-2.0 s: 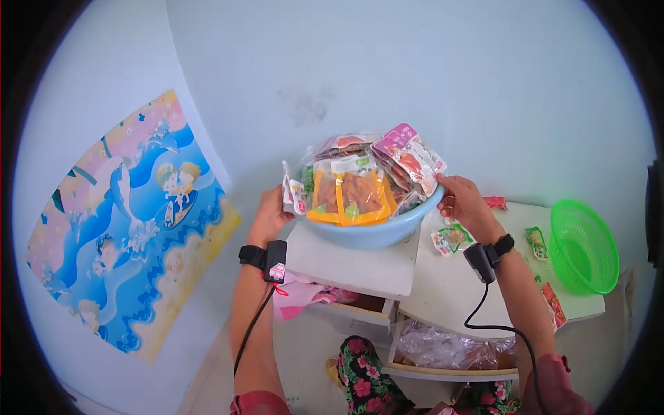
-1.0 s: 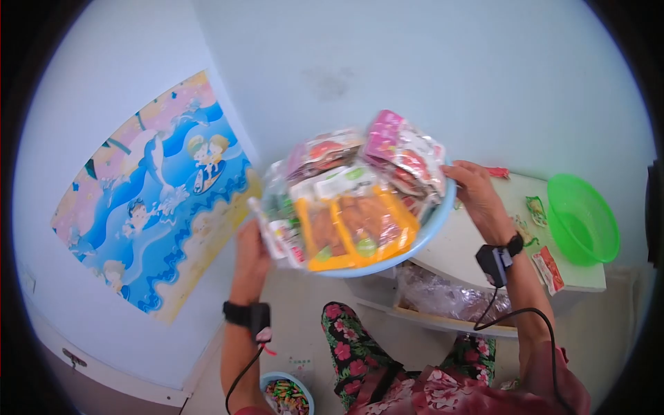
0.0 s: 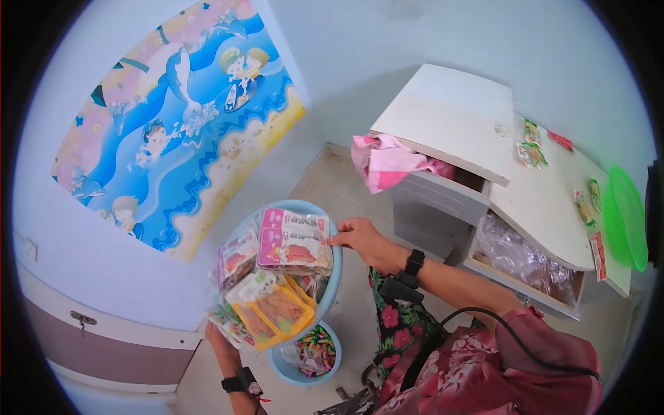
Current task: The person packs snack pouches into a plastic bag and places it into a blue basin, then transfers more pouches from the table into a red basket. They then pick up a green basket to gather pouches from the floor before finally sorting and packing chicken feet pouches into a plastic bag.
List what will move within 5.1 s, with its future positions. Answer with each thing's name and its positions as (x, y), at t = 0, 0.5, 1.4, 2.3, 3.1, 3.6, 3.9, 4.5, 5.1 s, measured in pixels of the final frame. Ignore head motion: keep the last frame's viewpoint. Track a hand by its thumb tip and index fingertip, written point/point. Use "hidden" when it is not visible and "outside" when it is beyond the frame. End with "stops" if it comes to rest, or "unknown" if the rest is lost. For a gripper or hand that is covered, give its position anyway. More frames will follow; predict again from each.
blue basin of large snack pouches: (277, 275) (285, 264) (270, 266) (251, 268) (216, 266) stops
left hand: (215, 319)/(219, 312) (252, 303)/(254, 298) (250, 303)/(255, 297) (257, 309)/(274, 302) (229, 292)/(235, 287) (191, 379)/(202, 368) unknown
right hand: (328, 240)/(329, 238) (321, 236)/(320, 234) (318, 238)/(322, 238) (350, 307)/(360, 308) (279, 382)/(280, 370) unknown

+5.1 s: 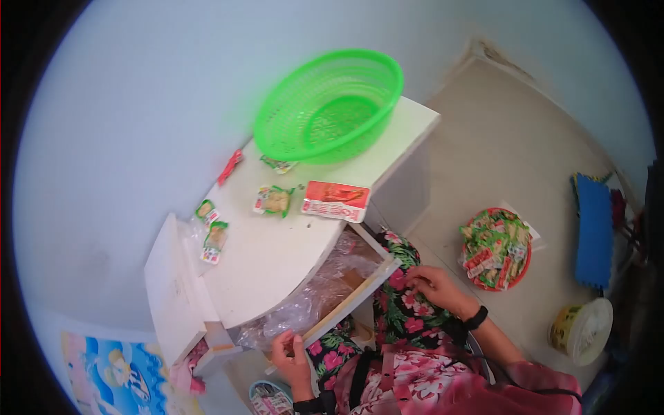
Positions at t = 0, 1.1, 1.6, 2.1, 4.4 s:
left hand: (296, 338)/(291, 334) (296, 346)/(291, 341) (299, 347)/(294, 340) (361, 320)/(361, 310) unknown
right hand: (413, 282)/(407, 281) (385, 155)/(381, 110) (422, 138)/(422, 110) (529, 282)/(526, 283) unknown

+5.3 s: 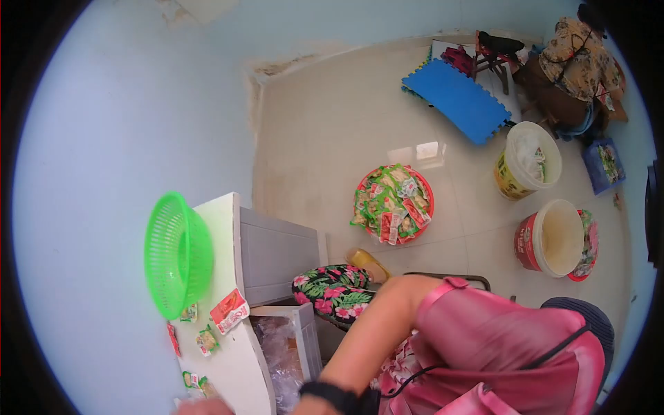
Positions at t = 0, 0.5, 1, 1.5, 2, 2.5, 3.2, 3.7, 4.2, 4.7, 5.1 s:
red plastic basket: (393, 204) (393, 204) (393, 204) (392, 203) (389, 199) (385, 193) (376, 193) (377, 194) (373, 198) (379, 193) (380, 191)
heap of green and red snack pouches: (391, 202) (391, 202) (391, 202) (391, 203) (388, 198) (383, 188) (373, 188) (374, 188) (368, 190) (373, 184) (376, 182)

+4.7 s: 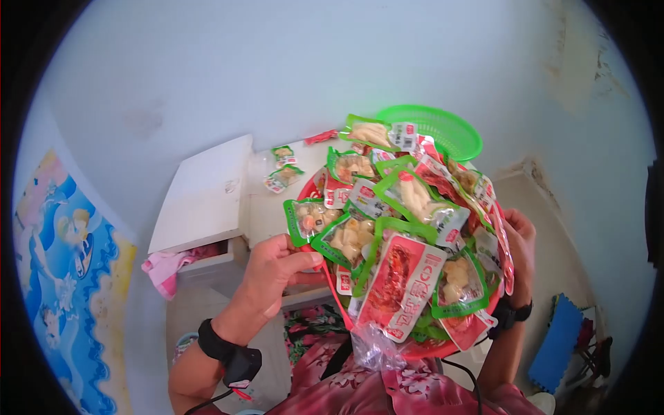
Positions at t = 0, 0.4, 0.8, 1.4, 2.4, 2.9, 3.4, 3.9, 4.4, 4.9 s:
red plastic basket: (403, 254) (406, 253) (404, 256) (404, 258) (435, 276) (452, 263) (444, 236) (428, 281) (416, 264) (423, 238)
heap of green and red snack pouches: (399, 230) (408, 234) (406, 236) (414, 242) (426, 246) (424, 255) (400, 249) (404, 247) (420, 206) (383, 189)
left hand: (315, 255)/(319, 245) (315, 254)/(319, 249) (304, 249)/(307, 251) (392, 338)/(428, 274) (393, 231)/(419, 215) (394, 196)/(414, 171) (352, 172)/(335, 143) (355, 344)/(406, 257) (391, 247)/(422, 203) (373, 186)/(382, 173)
right hand: (494, 217)/(493, 219) (497, 220)/(497, 226) (501, 223)/(497, 234) (520, 260)/(509, 251) (460, 377)/(494, 335) (436, 374)/(469, 337) (434, 369)/(466, 335) (448, 356)/(482, 326) (495, 247)/(519, 203) (508, 173)/(515, 165)

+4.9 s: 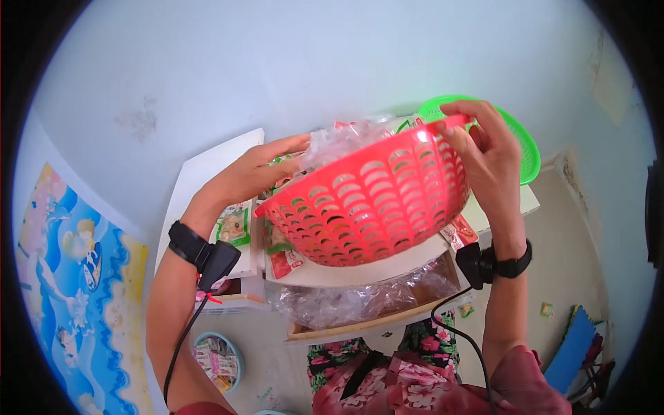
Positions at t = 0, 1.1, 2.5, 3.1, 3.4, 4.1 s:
red plastic basket: (365, 199) (377, 248) (390, 281) (195, 264) (154, 235) (201, 221)
heap of green and red snack pouches: (311, 156) (345, 173) stops
left hand: (299, 165)/(304, 141) (253, 279)/(282, 275) (321, 371)/(320, 328) (137, 333)/(145, 306) (115, 294)/(128, 276) (235, 344)/(221, 326)
right hand: (440, 130)/(448, 115) (437, 289)/(459, 267) (507, 263)/(491, 242) (254, 227)/(246, 184) (190, 181)/(188, 172) (436, 232)/(422, 228)

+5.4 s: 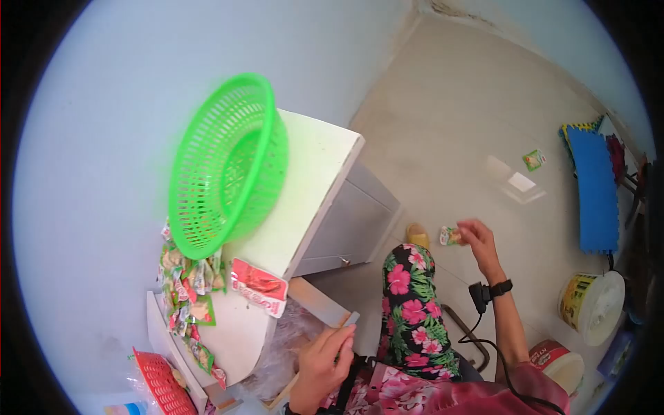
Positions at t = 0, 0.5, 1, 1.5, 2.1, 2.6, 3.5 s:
green plastic basket: (228, 166) (222, 154) (539, 104) (539, 155) (530, 172) (501, 258) (379, 107)
small green snack pouch: (533, 160) (533, 160) (533, 160) hidden hidden (493, 234) hidden
left hand: (350, 343)/(352, 330) (332, 394)/(331, 382) (405, 366)/(414, 354) (467, 289)/(471, 275) (479, 245)/(478, 237) (469, 273)/(471, 260) (449, 344)/(461, 325)
right hand: (462, 231)/(458, 226) (276, 215)/(267, 186) (566, 186)/(546, 170) (556, 185)/(541, 173) (546, 202)/(530, 204) (518, 292)/(499, 286) (548, 179)/(569, 156)

